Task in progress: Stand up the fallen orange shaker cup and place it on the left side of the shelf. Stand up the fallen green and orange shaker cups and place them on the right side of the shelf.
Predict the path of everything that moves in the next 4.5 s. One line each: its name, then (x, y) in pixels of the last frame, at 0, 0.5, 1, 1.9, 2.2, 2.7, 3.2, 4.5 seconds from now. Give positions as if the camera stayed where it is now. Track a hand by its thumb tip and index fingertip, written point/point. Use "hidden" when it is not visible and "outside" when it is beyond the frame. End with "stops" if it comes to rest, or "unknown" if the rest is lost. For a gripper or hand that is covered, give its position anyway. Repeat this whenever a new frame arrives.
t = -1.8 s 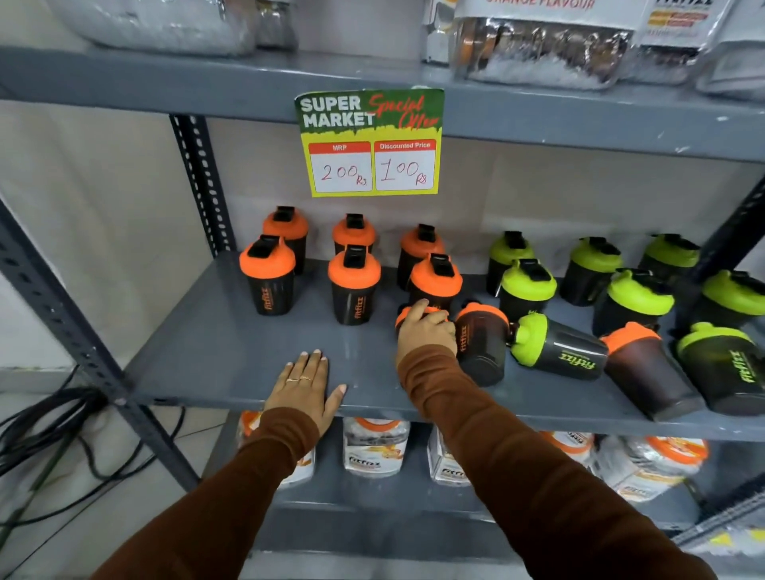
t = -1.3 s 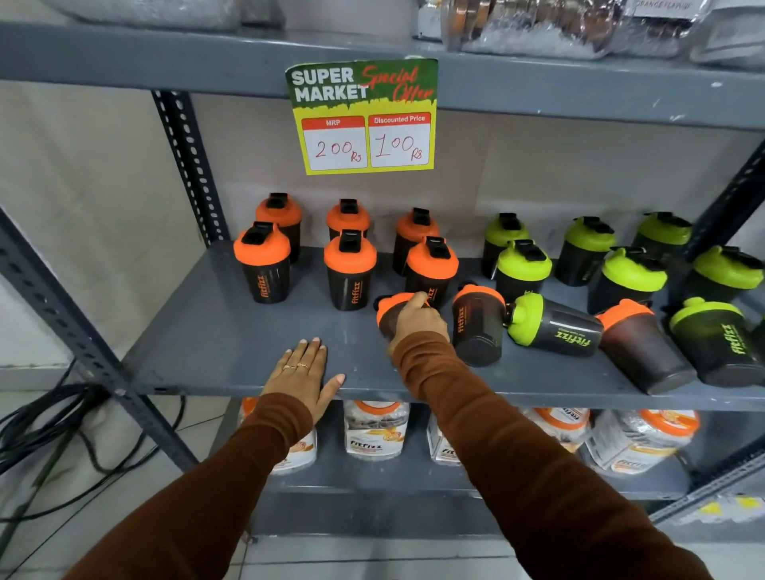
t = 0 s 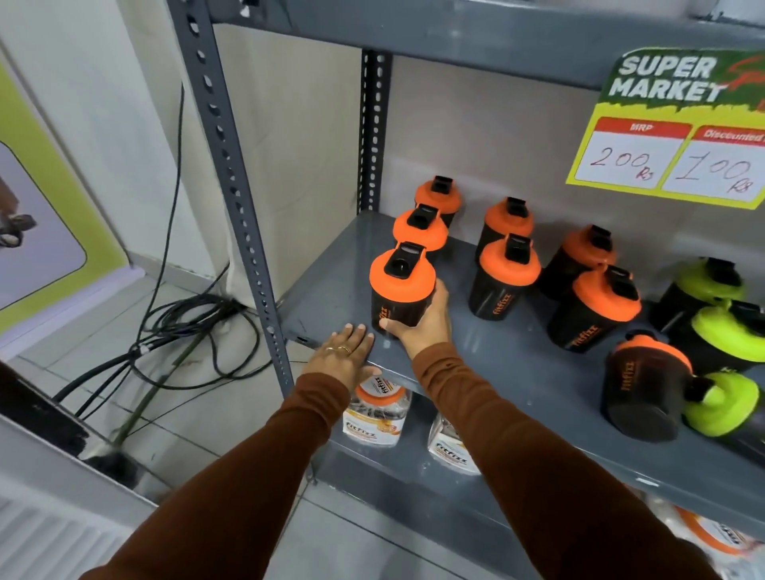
orange-lidded black shaker cup: (646, 385) (646, 385) (654, 370) (635, 370) (655, 372) (532, 336) (499, 336) (494, 336)
green-lidded black shaker cup: (729, 409) (729, 409) (729, 409) (729, 409) (729, 409) (729, 409) (729, 409) (711, 390)
left hand: (376, 361)/(369, 324) (379, 366)/(367, 327) (393, 379)/(376, 334) (390, 380)/(375, 334) (392, 380)/(376, 335) (394, 380)/(376, 334) (394, 380)/(378, 333) (622, 457)/(560, 422)
right hand: (382, 326)/(426, 281) (520, 365)/(530, 341) (634, 380)/(643, 365) (611, 379)/(658, 406) (608, 386)/(667, 413) (490, 367)/(536, 337) (470, 379)/(501, 343) (706, 427)/(761, 400)

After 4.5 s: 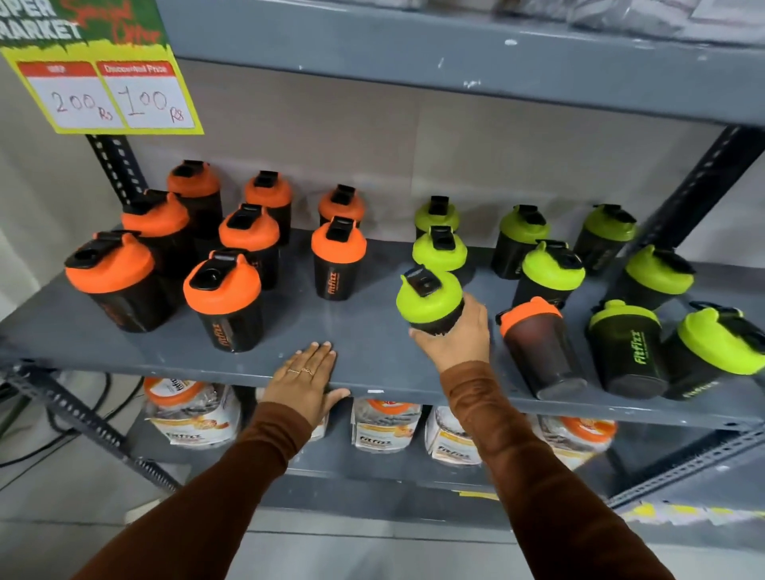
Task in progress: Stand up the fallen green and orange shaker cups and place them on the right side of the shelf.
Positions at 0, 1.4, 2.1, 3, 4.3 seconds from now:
green-lidded black shaker cup: (432, 303) hidden (442, 318) stops
orange-lidded black shaker cup: (541, 348) (416, 309) (329, 315) stops
green-lidded black shaker cup: (626, 348) (626, 348) (626, 348) (628, 331) (566, 329)
left hand: (349, 377)/(323, 365) (315, 393)/(305, 378) (287, 383)/(296, 366) (489, 407)/(476, 389) (485, 392)/(487, 355)
right hand: (411, 332)/(448, 300) (378, 349)/(449, 275) (302, 346)/(347, 292) (584, 362)/(614, 341) (530, 354)/(588, 339)

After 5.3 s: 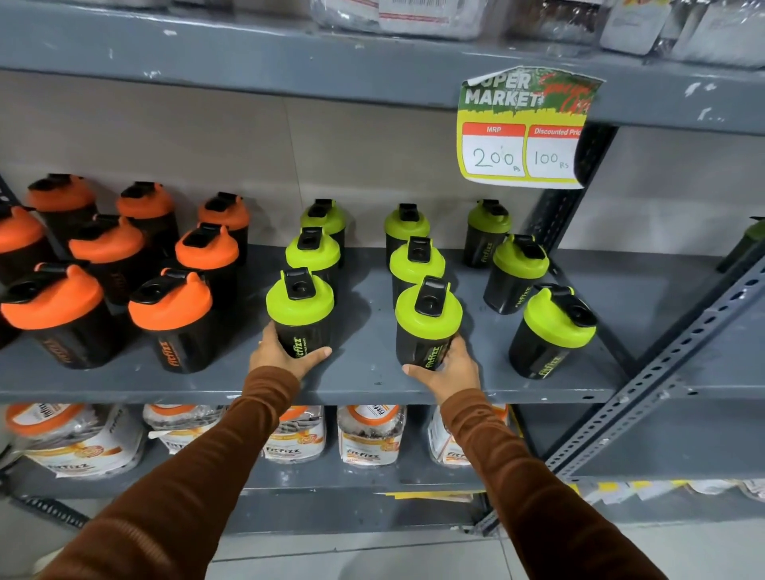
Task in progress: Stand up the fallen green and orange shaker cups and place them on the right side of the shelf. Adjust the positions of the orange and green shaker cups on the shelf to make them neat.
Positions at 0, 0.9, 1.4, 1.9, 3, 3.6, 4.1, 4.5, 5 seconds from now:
orange-lidded black shaker cup: outside outside outside outside outside outside outside (6, 306) (5, 310)
orange-lidded black shaker cup: (62, 316) (62, 316) (62, 316) (62, 316) (70, 314) (53, 320) (32, 320) (59, 320) (71, 318)
left hand: (331, 349)/(287, 324) (332, 370)/(294, 338) (331, 369)/(294, 338) (327, 385)/(287, 322) (104, 361)/(71, 323) (97, 368)/(70, 335) (4, 386)/outside outside outside
right hand: (395, 369)/(433, 342) (390, 366)/(441, 345) (393, 362)/(444, 342) (374, 383)/(412, 372) (152, 356)/(218, 326) (148, 368)/(205, 337) (51, 386)/(112, 366) (24, 375)/(111, 329) (47, 364)/(114, 334)

